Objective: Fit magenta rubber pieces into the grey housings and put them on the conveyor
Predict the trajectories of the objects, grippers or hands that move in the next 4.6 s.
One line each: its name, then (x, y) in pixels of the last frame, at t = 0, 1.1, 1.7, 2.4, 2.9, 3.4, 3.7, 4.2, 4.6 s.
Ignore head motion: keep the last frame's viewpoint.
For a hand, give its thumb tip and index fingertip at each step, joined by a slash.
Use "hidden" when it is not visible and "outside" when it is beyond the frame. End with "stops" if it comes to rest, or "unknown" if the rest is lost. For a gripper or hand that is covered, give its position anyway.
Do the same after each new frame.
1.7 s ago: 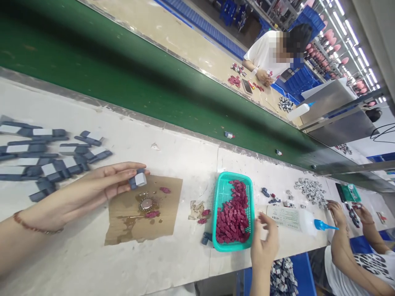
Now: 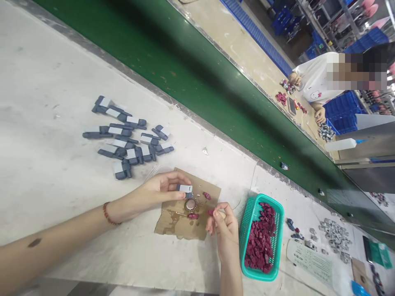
grey housing: (185, 190) (183, 190) (185, 201) (189, 213) (236, 183) (230, 121) (254, 141) stops
grey housing: (163, 150) (163, 150) (163, 150) (163, 150) (163, 150) (166, 144) (168, 140) (184, 172) (185, 191)
magenta rubber piece: (211, 213) (205, 204) (196, 202) (196, 214) (241, 182) (237, 122) (258, 140) stops
magenta rubber piece: hidden hidden hidden hidden hidden hidden hidden (244, 233) (214, 216)
left hand: (189, 194)/(189, 186) (188, 193)/(193, 191) (189, 205)/(195, 207) (186, 213)/(188, 219) (203, 170)/(196, 165) (220, 119)/(221, 115) (187, 145)/(186, 138) (188, 175)/(191, 170) (195, 198)/(193, 190)
right hand: (215, 209)/(214, 213) (211, 205)/(208, 211) (205, 199)/(202, 209) (194, 213)/(190, 218) (258, 227)/(253, 224) (258, 228)/(253, 227) (259, 226)/(252, 224) (249, 235)/(246, 229) (213, 218)/(212, 216)

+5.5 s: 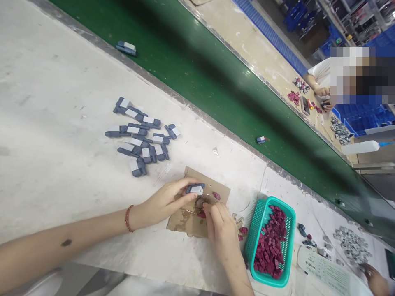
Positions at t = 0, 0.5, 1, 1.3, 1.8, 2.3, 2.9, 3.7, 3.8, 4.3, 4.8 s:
grey housing: (196, 189) (198, 202) (197, 208) (201, 214) (210, 198) (252, 149) (260, 146) stops
grey housing: (127, 48) (127, 48) (127, 48) (127, 48) (127, 48) (127, 48) (220, 111) (193, 181) (195, 184) (195, 191) (192, 218)
magenta rubber piece: (204, 207) (212, 211) (206, 210) (213, 218) (231, 207) (274, 161) (270, 152) stops
magenta rubber piece: hidden hidden hidden hidden hidden hidden (281, 246) (210, 209) (212, 210) (210, 210) (209, 218)
left hand: (196, 192)/(202, 185) (198, 198)/(192, 214) (199, 202)/(191, 216) (197, 209)/(190, 221) (197, 196)/(200, 194) (239, 144)/(235, 139) (209, 107)/(207, 103) (195, 180)/(192, 175) (195, 183)/(194, 177) (195, 195)/(198, 185) (196, 208)/(193, 222)
right hand: (210, 211)/(200, 213) (215, 213)/(212, 214) (207, 213)/(201, 217) (205, 217)/(204, 215) (266, 237)/(258, 229) (271, 236)/(261, 232) (274, 241)/(269, 233) (213, 213)/(204, 208) (215, 214)/(207, 209) (215, 215)/(208, 210) (214, 218)/(211, 218)

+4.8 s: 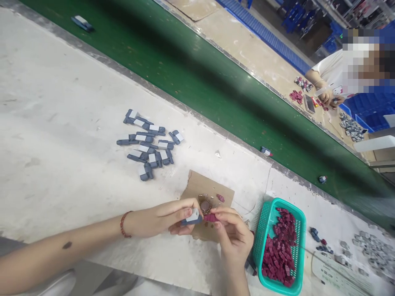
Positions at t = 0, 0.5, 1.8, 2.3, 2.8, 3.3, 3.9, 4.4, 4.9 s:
grey housing: (192, 216) (189, 221) (198, 195) (240, 131) (256, 135) stops
grey housing: (82, 23) (82, 23) (82, 23) (82, 23) (153, 60) (193, 82) (203, 193) (195, 197) (199, 203)
magenta rubber piece: (210, 217) (199, 218) (216, 196) (254, 135) (261, 139) stops
magenta rubber piece: hidden hidden hidden hidden (294, 256) (265, 227) (205, 208) (211, 208) (211, 206)
left hand: (197, 208)/(196, 223) (198, 210)/(189, 227) (192, 196)/(190, 187) (226, 130)/(225, 127) (172, 85)/(172, 72) (172, 79)/(176, 88) (205, 196)/(206, 185) (202, 207)/(204, 196) (202, 211)/(198, 201)
right hand: (216, 219)/(213, 219) (207, 220)/(202, 218) (274, 243)/(268, 236) (272, 248)/(267, 246) (285, 246)/(272, 233) (258, 221)/(247, 216) (209, 210)/(202, 212) (217, 210)/(211, 211) (217, 204)/(209, 206)

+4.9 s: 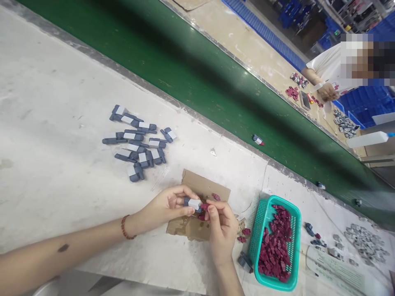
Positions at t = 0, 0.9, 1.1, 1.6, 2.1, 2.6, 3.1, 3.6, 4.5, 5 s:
grey housing: (193, 204) (193, 214) (192, 213) (217, 179) (237, 124) (312, 173) stops
grey housing: (169, 134) (169, 134) (169, 134) (169, 134) (169, 134) (169, 134) (177, 135) (191, 191) (179, 227) (179, 230)
magenta rubber piece: (206, 207) (208, 220) (209, 219) (257, 197) (265, 133) stops
magenta rubber piece: hidden hidden hidden hidden (288, 257) (233, 235) (207, 223) (210, 217) (192, 229) (188, 232)
right hand: (212, 204)/(204, 206) (205, 214)/(199, 219) (246, 233)/(237, 228) (272, 242)/(270, 245) (278, 249)/(272, 243) (225, 226)/(220, 222) (208, 218)/(198, 214) (215, 218)/(207, 214) (201, 222)/(198, 221) (196, 226)/(187, 224)

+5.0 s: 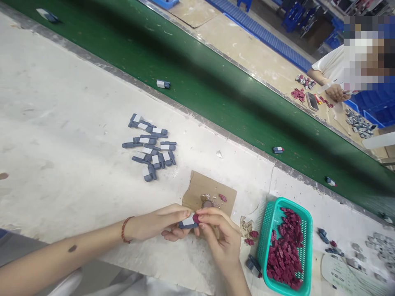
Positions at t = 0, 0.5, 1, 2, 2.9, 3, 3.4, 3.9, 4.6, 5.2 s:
grey housing: (188, 221) (195, 226) (211, 196) (259, 143) stops
grey housing: (164, 84) (164, 84) (164, 84) (212, 110) (196, 186) (196, 186) (203, 198) (202, 201) (203, 207) (210, 197)
magenta rubber piece: (196, 219) (209, 227) (230, 199) (265, 145) stops
magenta rubber piece: hidden hidden hidden (274, 240) (213, 205) (214, 204) (220, 208) (209, 203) (208, 209) (216, 194)
left hand: (197, 210)/(189, 234) (201, 233)/(195, 238) (203, 198)/(209, 188) (211, 111)/(210, 112) (202, 196)/(206, 187) (204, 192)/(204, 192) (202, 203)/(211, 203) (199, 207)/(212, 205) (204, 213)/(201, 215) (202, 199)/(199, 193)
right hand: (203, 222)/(195, 220) (203, 225)/(197, 225) (283, 239)/(276, 232) (280, 235)/(272, 233) (216, 203)/(213, 215) (219, 203)/(216, 215) (226, 201)/(222, 213) (217, 197)/(211, 211) (214, 204)/(207, 219) (281, 232)/(270, 233)

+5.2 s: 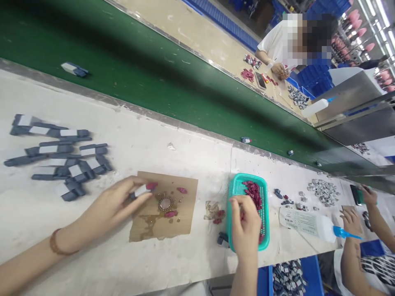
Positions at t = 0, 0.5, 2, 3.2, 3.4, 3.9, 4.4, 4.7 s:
grey housing: (139, 192) (174, 111) (242, 133) stops
grey housing: (75, 70) (75, 70) (143, 181) (147, 195) (144, 196) (148, 201) (155, 212) (152, 206)
magenta rubber piece: (151, 186) (182, 111) (246, 133) stops
magenta rubber piece: hidden hidden (162, 202) (160, 195) (160, 196) (161, 201) (165, 212) (164, 204)
left hand: (149, 195)/(149, 189) (180, 113)/(180, 111) (151, 180)/(158, 172) (148, 198)/(165, 196) (150, 199)/(162, 201) (154, 200)/(147, 214) (157, 212)/(158, 220) (154, 207)/(151, 217)
right hand: (234, 201)/(227, 205) (240, 212)/(234, 211) (165, 200)/(159, 205) (167, 189)/(165, 193) (163, 191)/(160, 194) (162, 199)/(162, 213) (169, 212)/(166, 216) (236, 206)/(230, 201)

